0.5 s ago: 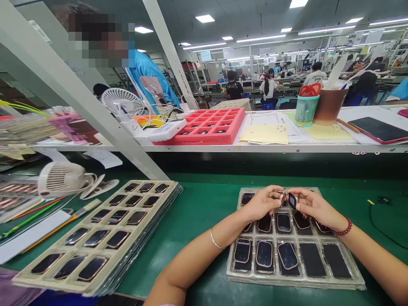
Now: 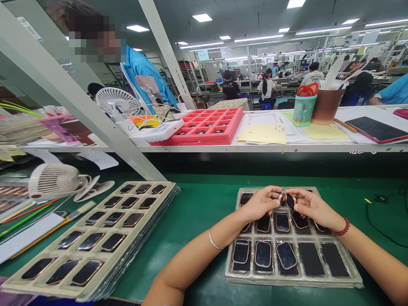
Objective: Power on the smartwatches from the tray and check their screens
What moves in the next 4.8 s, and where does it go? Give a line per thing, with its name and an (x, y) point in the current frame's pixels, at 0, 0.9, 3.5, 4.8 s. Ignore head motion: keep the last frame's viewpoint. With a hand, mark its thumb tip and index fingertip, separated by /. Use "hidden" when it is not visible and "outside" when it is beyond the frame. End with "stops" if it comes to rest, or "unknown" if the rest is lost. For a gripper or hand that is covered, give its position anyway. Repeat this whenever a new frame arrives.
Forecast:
gold-rimmed smartwatch: (281, 199) (284, 222) hidden hidden
gold-rimmed smartwatch: (291, 201) (321, 227) hidden hidden
gold-rimmed smartwatch: hidden hidden (246, 205) (269, 206)
gold-rimmed smartwatch: hidden hidden (261, 204) (282, 207)
left hand: (284, 203)/(284, 192) (290, 214)/(292, 214) (118, 239)/(125, 234) (270, 206)/(273, 196)
right hand: (293, 207)/(286, 193) (315, 218)/(315, 224) (296, 228)/(288, 216) (286, 209)/(276, 199)

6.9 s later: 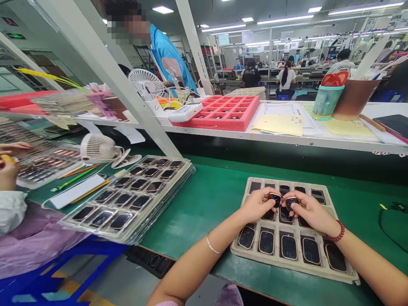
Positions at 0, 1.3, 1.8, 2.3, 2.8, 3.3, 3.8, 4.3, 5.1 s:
left hand: (279, 201)/(281, 197) (277, 197)/(279, 189) (276, 205)/(280, 192) (277, 202)/(281, 197) (277, 202)/(280, 197) (276, 204)/(280, 194) (275, 203)/(279, 193) (274, 205)/(279, 192) (275, 205)/(278, 188)
right hand: (289, 202)/(283, 199) (292, 199)/(283, 196) (290, 206)/(284, 193) (289, 203)/(282, 200) (289, 202)/(282, 200) (290, 202)/(284, 195) (290, 204)/(282, 196) (289, 207)/(282, 195) (290, 205)/(284, 190)

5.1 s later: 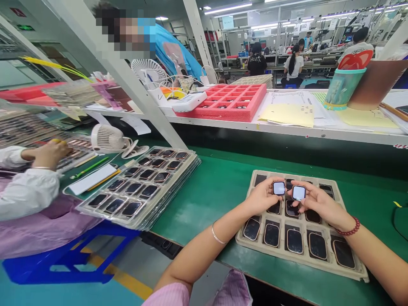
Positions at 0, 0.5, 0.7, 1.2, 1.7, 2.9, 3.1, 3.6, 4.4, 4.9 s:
gold-rimmed smartwatch: (279, 188) (279, 189) (282, 187) (284, 193) (286, 195) (273, 186) (262, 180) stops
gold-rimmed smartwatch: (298, 193) (299, 194) (298, 191) (296, 195) (297, 197) (296, 194) (276, 182) hidden hidden hidden
left hand: (282, 199)/(285, 182) (278, 200)/(288, 184) (282, 195)/(287, 177) (288, 203)/(287, 182) (288, 204)/(288, 187) (276, 183)/(278, 179) (266, 175)/(267, 176) (295, 189)/(291, 181) (292, 184)/(293, 173) (291, 194)/(295, 180)
right hand: (298, 200)/(292, 184) (299, 203)/(290, 185) (300, 196)/(291, 182) (296, 203)/(292, 190) (295, 203)/(292, 190) (293, 191)/(289, 188) (278, 179)/(277, 181) (310, 186)/(311, 185) (310, 188)/(302, 176) (306, 189)/(298, 178)

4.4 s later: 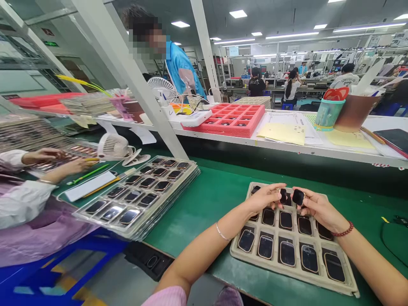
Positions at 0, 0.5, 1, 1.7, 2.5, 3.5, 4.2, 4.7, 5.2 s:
gold-rimmed smartwatch: (298, 197) (296, 198) (300, 204) stops
left hand: (285, 196)/(287, 186) (284, 205)/(288, 192) (284, 198)/(287, 196) (284, 204)/(288, 196) (285, 204)/(288, 196) (282, 204)/(285, 197) (286, 202)/(288, 195) (282, 208)/(289, 191) (285, 204)/(289, 200)
right hand: (301, 199)/(294, 189) (298, 201)/(291, 191) (299, 199)/(293, 198) (295, 203)/(291, 199) (295, 204)/(290, 201) (296, 209)/(289, 200) (296, 208)/(291, 198) (297, 211)/(291, 197) (296, 205)/(290, 201)

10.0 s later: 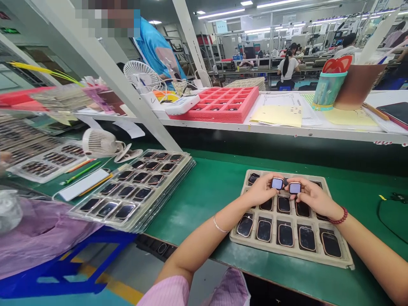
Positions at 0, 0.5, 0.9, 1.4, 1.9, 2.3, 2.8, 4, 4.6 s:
left hand: (278, 193)/(284, 180) (278, 192)/(285, 180) (277, 192)/(286, 180) (275, 194)/(287, 177) (279, 191)/(286, 179) (278, 191)/(285, 178) (281, 190)/(285, 180) (285, 186)/(283, 188) (284, 184)/(284, 186)
right hand: (297, 196)/(287, 182) (298, 198)/(287, 182) (297, 196)/(287, 183) (297, 197)/(287, 182) (295, 192)/(288, 183) (295, 193)/(287, 184) (294, 193)/(287, 184) (294, 190)/(288, 190) (293, 193)/(290, 195)

